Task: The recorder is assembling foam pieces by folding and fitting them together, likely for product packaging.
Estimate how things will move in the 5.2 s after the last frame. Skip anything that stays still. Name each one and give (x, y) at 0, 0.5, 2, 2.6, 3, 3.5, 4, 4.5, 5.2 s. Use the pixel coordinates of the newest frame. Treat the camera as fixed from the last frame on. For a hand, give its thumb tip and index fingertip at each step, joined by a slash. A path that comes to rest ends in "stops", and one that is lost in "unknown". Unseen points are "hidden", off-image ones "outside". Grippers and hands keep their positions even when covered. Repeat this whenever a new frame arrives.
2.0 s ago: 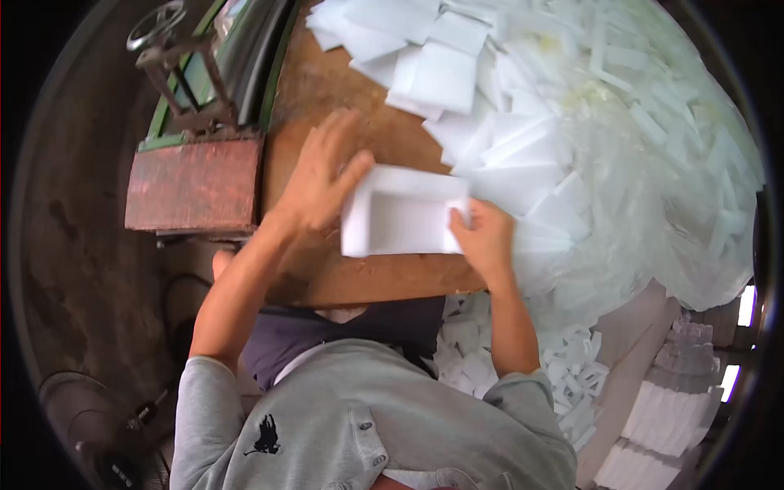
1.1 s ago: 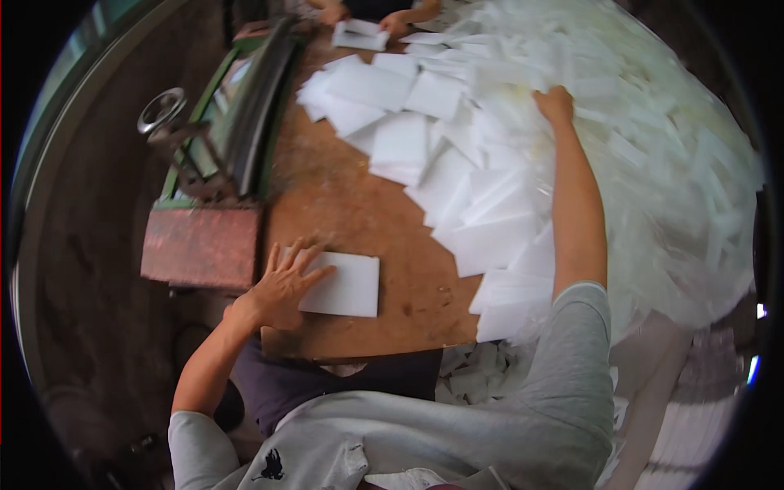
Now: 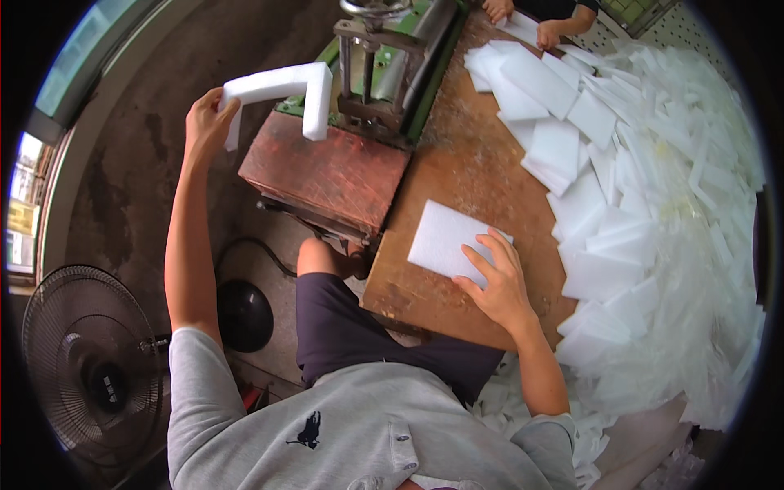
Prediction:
flat white foam sheet: (457, 244) (462, 247) (462, 247) (461, 249) (461, 249) (489, 277) (529, 264) hidden hidden
U-shaped white foam piece: (276, 82) (342, 58) (484, 215) (481, 216) (479, 218) (498, 231) (553, 225) hidden hidden
flat white foam sheet: (555, 147) (555, 147) (555, 147) (555, 147) (555, 147) (555, 147) (555, 147) (552, 145) (453, 248)
left hand: (239, 97)/(231, 90) (314, 57)/(307, 53) (444, 201)/(431, 184) (437, 202)/(429, 189) (439, 205)/(428, 193) (496, 265)/(520, 221) (506, 148)/(488, 120) (549, 179)/(533, 135) (392, 266)/(441, 222)
right hand: (460, 276)/(467, 248) (464, 147)/(469, 142) (513, 245)/(525, 256) (510, 244)/(523, 255) (506, 245)/(519, 262) (511, 250)/(520, 255) (585, 278)/(587, 284) (730, 284)/(732, 279) (739, 239)/(739, 248)

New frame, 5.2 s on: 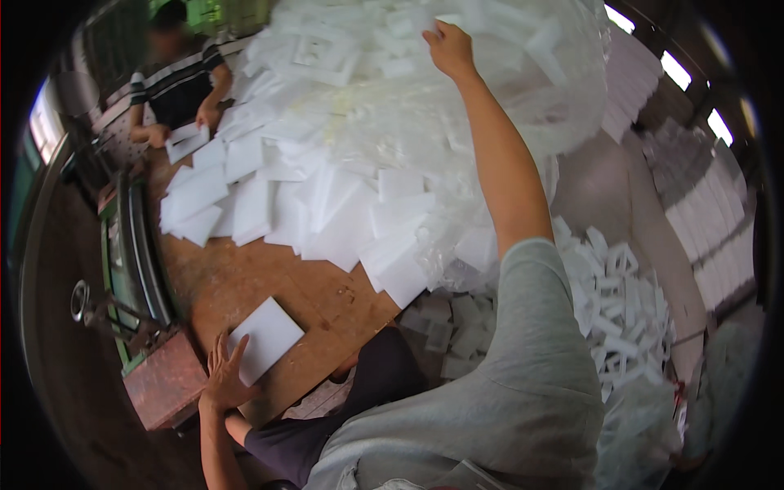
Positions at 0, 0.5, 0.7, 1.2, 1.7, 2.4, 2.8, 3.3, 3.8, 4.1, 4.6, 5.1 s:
flat white foam sheet: (263, 339) (260, 351) (266, 342) (263, 338) (256, 352) (266, 346) (266, 346) (266, 346) (267, 346) (270, 346) (267, 346) (297, 337)
U-shaped white foam piece: hidden (393, 72) (414, 32) (245, 286) (103, 370) (128, 307) (179, 259) (235, 320) (242, 323) (243, 324) (242, 326) (230, 344)
left hand: (256, 388)/(243, 335) (270, 392)/(240, 351) (272, 386)/(245, 343) (252, 354)/(209, 328) (111, 405)/(101, 400) (122, 321)/(120, 320) (99, 332)/(102, 328) (218, 351)/(207, 350) (225, 354)/(215, 353) (226, 354)/(218, 355) (225, 355)/(222, 362) (268, 342)/(242, 314)
right hand: (418, 34)/(430, 36) (397, 104)/(397, 91) (433, 61)/(429, 48) (304, 253)/(280, 266) (278, 355)/(257, 336) (166, 280)/(181, 279) (200, 251)/(213, 242) (272, 308)/(286, 301) (275, 311)/(289, 303) (275, 312)/(290, 304) (277, 312)/(291, 304) (282, 315)/(290, 306)

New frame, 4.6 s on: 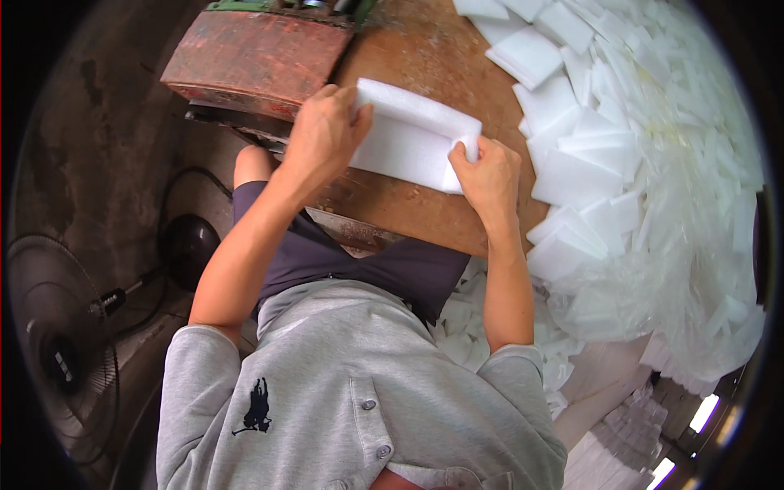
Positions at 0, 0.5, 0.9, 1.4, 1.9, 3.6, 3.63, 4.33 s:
flat white foam sheet: (405, 149) (449, 185) (427, 165) hidden hidden hidden hidden hidden
U-shaped white foam piece: (419, 109) (378, 104) (445, 125) hidden hidden hidden hidden hidden
flat white foam sheet: (527, 56) (527, 56) (527, 56) (527, 56) (527, 68) (488, 138) (488, 138) (402, 135)
U-shaped white foam piece: hidden hidden hidden hidden hidden (422, 168) (410, 172) outside
left hand: (367, 106)/(350, 105) (441, 160)/(463, 111) (413, 169)/(445, 104) (532, 84)/(516, 39) (500, 88)/(492, 44) (382, 162)/(403, 100) (380, 161)/(391, 108) (142, 26)/(139, 22)
right hand: (459, 144)/(474, 156) (461, 152)/(474, 156) (456, 148)/(468, 156) (665, 372)/(683, 351) (721, 233)/(740, 230) (519, 170)/(484, 186) (498, 174)/(461, 195) (421, 190)/(428, 154)

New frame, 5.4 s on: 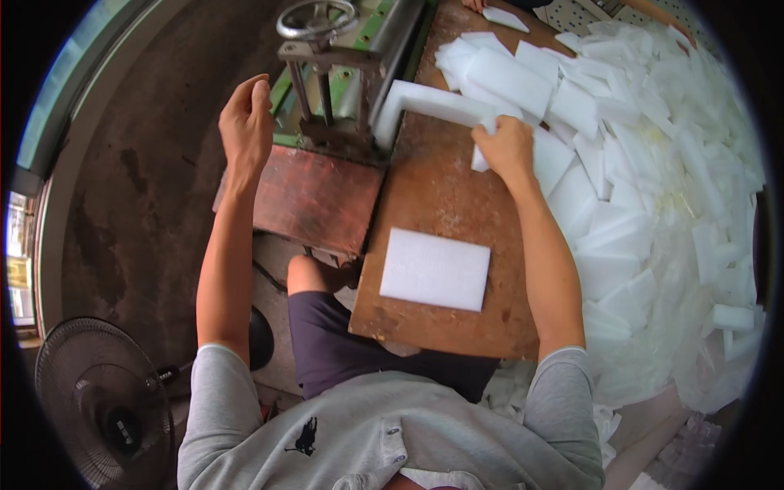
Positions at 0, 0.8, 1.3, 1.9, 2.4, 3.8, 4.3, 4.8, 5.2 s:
U-shaped white foam piece: (441, 103) (453, 232) (449, 230) (449, 234) (449, 234) hidden hidden hidden hidden
flat white foam sheet: (551, 159) (551, 159) (551, 159) (551, 159) (551, 159) (537, 151) (439, 261) (415, 282) (429, 255)
U-shaped white foam piece: hidden hidden hidden hidden hidden hidden hidden (406, 249) (235, 91)
left hand: (262, 82)/(270, 79) (405, 232)/(390, 212) (403, 230)/(388, 212) (403, 231)/(389, 220) (507, 332)/(533, 310) (513, 169)/(528, 149) (368, 273)/(399, 259) (349, 251)/(336, 229) (201, 118)/(193, 110)
right hand: (475, 126)/(490, 131) (488, 260)/(501, 262) (485, 256)/(499, 260) (482, 259)/(498, 268) (493, 262)/(508, 261) (698, 283)/(714, 277) unknown

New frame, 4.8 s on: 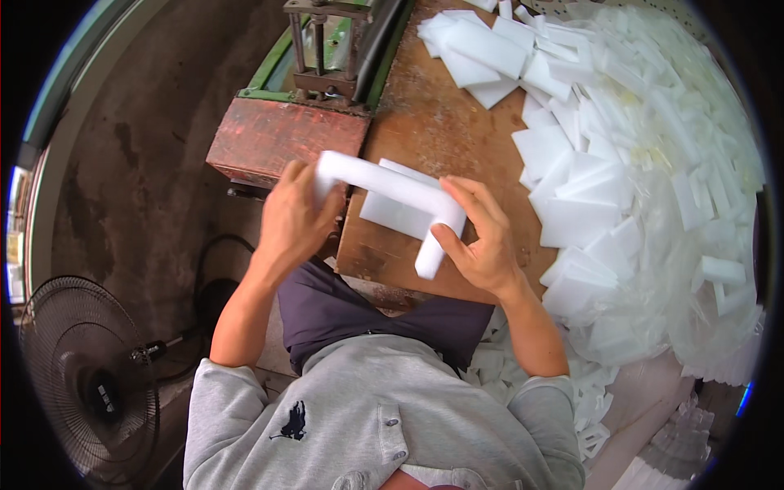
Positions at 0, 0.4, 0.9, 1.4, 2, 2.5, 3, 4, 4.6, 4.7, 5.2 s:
flat white foam sheet: (398, 213) (412, 203) (420, 207) (420, 207) (415, 207) (418, 210) (426, 215) hidden hidden hidden hidden
U-shaped white foam piece: (390, 183) (232, 60) (325, 53) (445, 93) (430, 172) (427, 175) (436, 178) hidden hidden hidden hidden
flat white foam sheet: (485, 49) (485, 49) (485, 49) (485, 49) hidden hidden hidden (475, 51) (466, 113) (445, 131) (418, 215)
U-shaped white foam piece: hidden hidden hidden hidden hidden hidden hidden (661, 125) (660, 117) (683, 115) (428, 179)
left hand: (336, 189)/(323, 170) (200, 84)/(191, 78) (293, 50)/(290, 47) (289, 64)/(291, 63) (386, 171)/(373, 153) (386, 173)/(370, 165) (412, 181)/(406, 143) (464, 53)/(428, 35) (435, 114)/(430, 119) (407, 134)/(407, 141) (386, 189)/(372, 156)
right hand: (431, 232)/(441, 184) (423, 238)/(417, 200) (391, 71)/(403, 75) (482, 126)/(489, 129) (465, 203)/(476, 203) (461, 201)/(474, 209) (462, 205)/(474, 210) (704, 395)/(712, 369) (675, 155)/(687, 136) (686, 152)/(700, 135) (472, 212)/(457, 195)

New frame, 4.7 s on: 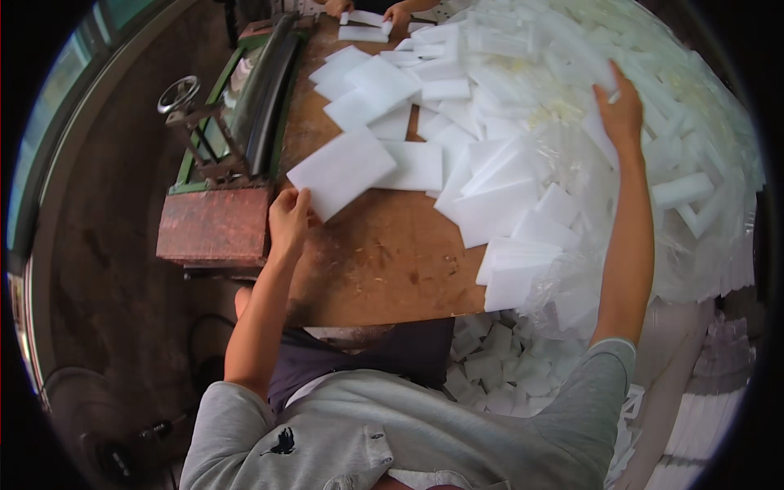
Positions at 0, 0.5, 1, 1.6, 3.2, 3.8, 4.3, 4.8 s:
flat white foam sheet: (342, 171) (325, 257) (325, 257) (325, 257) (329, 261) (347, 255) (661, 277) hidden
U-shaped white foam piece: (578, 51) (329, 222) (155, 158) (293, 119) (330, 223) (355, 220) (688, 338) hidden
left hand: (305, 187)/(309, 193) (279, 246)/(263, 222) (131, 187)/(130, 191) (192, 123)/(198, 139) (288, 248)/(275, 238) (352, 274)/(344, 214) (430, 103)/(436, 75) (554, 123)/(560, 117)
right hand: (590, 85)/(599, 59) (365, 240)/(355, 228) (382, 188)/(378, 168) (294, 127)/(311, 125) (366, 233)/(384, 233) (364, 236)/(375, 236) (606, 291)/(599, 263) (486, 284)/(481, 274)

